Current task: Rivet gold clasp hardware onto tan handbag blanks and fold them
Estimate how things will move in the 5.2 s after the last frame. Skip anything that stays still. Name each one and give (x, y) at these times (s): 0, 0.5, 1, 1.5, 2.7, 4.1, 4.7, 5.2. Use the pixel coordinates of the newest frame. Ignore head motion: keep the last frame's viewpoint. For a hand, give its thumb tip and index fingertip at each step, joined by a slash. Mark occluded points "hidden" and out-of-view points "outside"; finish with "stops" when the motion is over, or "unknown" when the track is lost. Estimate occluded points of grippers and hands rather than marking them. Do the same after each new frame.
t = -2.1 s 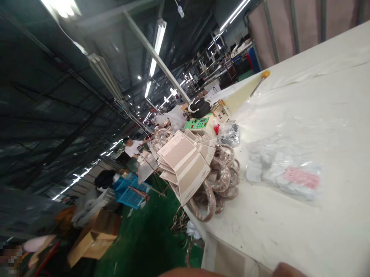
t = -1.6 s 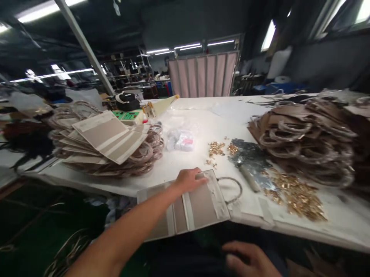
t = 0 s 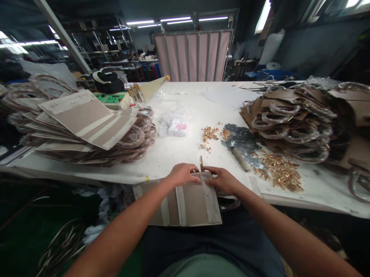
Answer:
tan handbag blank with handles: (178, 203) (176, 201) (176, 201) (175, 200) (172, 198) (175, 200) stops
square metal backing plate: hidden hidden hidden hidden hidden (216, 178) (208, 190) (209, 191)
left hand: (201, 181)/(198, 174) (199, 186)/(202, 177) (201, 187)/(203, 176) (200, 186)/(203, 174) (198, 196)/(200, 176) (202, 201)/(201, 179) (206, 202)/(202, 179) (209, 199)/(202, 179)
right hand: (209, 181)/(202, 168) (207, 178)/(206, 174) (210, 182)/(207, 175) (211, 182)/(205, 175) (243, 148)/(245, 153) (215, 178)/(216, 179) (209, 189)/(207, 192) (209, 191)/(208, 193)

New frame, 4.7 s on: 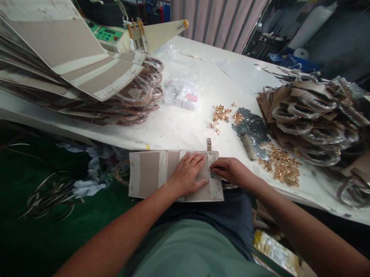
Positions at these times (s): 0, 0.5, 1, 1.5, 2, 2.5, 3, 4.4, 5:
hand tool with wrapped grip: (249, 148) (249, 148) (249, 148) (249, 148) (249, 148) (249, 148) (249, 148) (249, 148) (255, 142)
left hand: (207, 181)/(207, 159) (211, 179)/(208, 158) (211, 179)/(207, 158) (212, 178)/(208, 158) (212, 177)/(209, 158) (211, 178)/(208, 158) (211, 179)/(208, 158) (207, 156)/(209, 157) (207, 156)/(209, 155)
right hand: (213, 170)/(210, 172) (212, 171)/(211, 173) (214, 170)/(212, 171) (218, 165)/(215, 163) (217, 174)/(212, 172) (213, 153)/(213, 154) (211, 153)/(211, 156) (233, 148)/(233, 142) (258, 136)/(253, 130)

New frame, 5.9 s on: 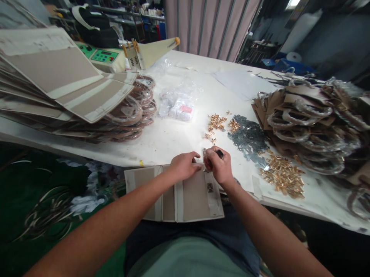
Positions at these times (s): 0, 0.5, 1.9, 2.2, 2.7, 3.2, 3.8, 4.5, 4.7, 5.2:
tan handbag blank with handles: (173, 195) (176, 195) (178, 198) (177, 196) (178, 193) (178, 192) (177, 189) (173, 192) stops
hand tool with wrapped grip: (214, 158) (220, 155) (226, 159) (215, 160) (218, 159) (221, 158) (234, 174) (217, 173) (204, 184) (219, 181)
left hand: (202, 167)/(200, 161) (204, 166)/(197, 169) (204, 166)/(198, 169) (205, 165)/(198, 167) (211, 228)/(217, 197) (205, 220)/(215, 193) (205, 216)/(214, 191) (203, 218)/(213, 193) (204, 216)/(214, 189) (203, 221)/(213, 193)
right hand: (206, 150)/(210, 163) (212, 149)/(217, 161) (215, 151)/(220, 162) (209, 153)/(214, 163) (212, 150)/(216, 160) (216, 149)/(221, 159) (237, 160)/(237, 169) (207, 165)/(213, 177) (194, 177)/(201, 185) (216, 171)/(222, 181)

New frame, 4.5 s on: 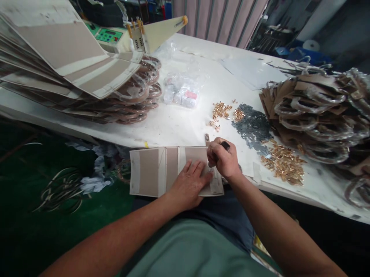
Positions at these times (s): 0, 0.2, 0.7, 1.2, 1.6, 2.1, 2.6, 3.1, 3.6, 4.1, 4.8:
tan handbag blank with handles: (175, 172) (175, 173) (175, 173) (174, 175) (160, 179) (198, 189) (219, 156) (207, 170) (205, 163) (203, 160) (200, 177)
hand tool with wrapped grip: (219, 152) (206, 161) (220, 158) (260, 171) (286, 186) (276, 149) hidden hidden hidden (226, 149) (225, 156)
left hand: (202, 196)/(213, 174) (203, 194)/(214, 171) (202, 198)/(213, 174) (202, 194)/(212, 177) (137, 167)/(148, 145) (165, 162)/(175, 148) (192, 141)/(193, 133) (181, 139)/(188, 138) (187, 135)/(197, 140) (190, 140)/(191, 136) (202, 152)/(210, 151)
right hand: (209, 145)/(214, 156) (196, 156)/(203, 163) (218, 149)/(223, 160) (253, 159)/(253, 167) (276, 171)/(262, 173) (253, 133)/(247, 121) (276, 124)/(259, 116) (240, 142)/(233, 143) (233, 144)/(229, 153) (220, 148)/(221, 141) (218, 154)/(214, 156)

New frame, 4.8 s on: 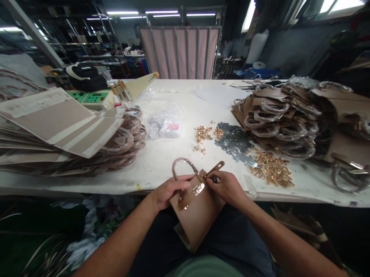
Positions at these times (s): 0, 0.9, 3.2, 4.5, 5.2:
tan handbag blank with handles: (197, 209) (212, 224) (191, 195) (196, 194) (196, 192)
hand tool with wrapped grip: (216, 179) (235, 195) (187, 188) (187, 162) (187, 162)
left hand: (191, 184)/(200, 180) (211, 222)/(217, 194) (188, 174)/(187, 173) (185, 185)/(182, 181) (186, 184)/(182, 180)
right hand: (209, 180)/(206, 182) (223, 189)/(221, 191) (172, 175)/(171, 172) (181, 146)/(182, 146) (181, 146)/(181, 146)

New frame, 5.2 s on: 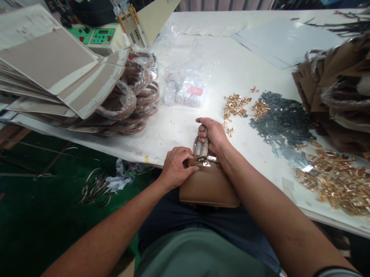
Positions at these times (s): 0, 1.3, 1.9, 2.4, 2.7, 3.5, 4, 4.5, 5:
tan handbag blank with handles: (208, 182) (205, 191) outside hidden hidden (263, 226) (269, 221) (271, 227) (269, 233)
hand tool with wrapped grip: (203, 143) (248, 204) (315, 241) hidden hidden (263, 154) (241, 188) (229, 185) (218, 189)
square metal backing plate: hidden hidden hidden hidden outside (218, 194) (219, 188) (219, 188) hidden
left hand: (197, 167)/(193, 164) (190, 162)/(191, 163) unknown
right hand: (199, 119)/(199, 120) (248, 168)/(239, 180) (203, 274)/(209, 252) unknown

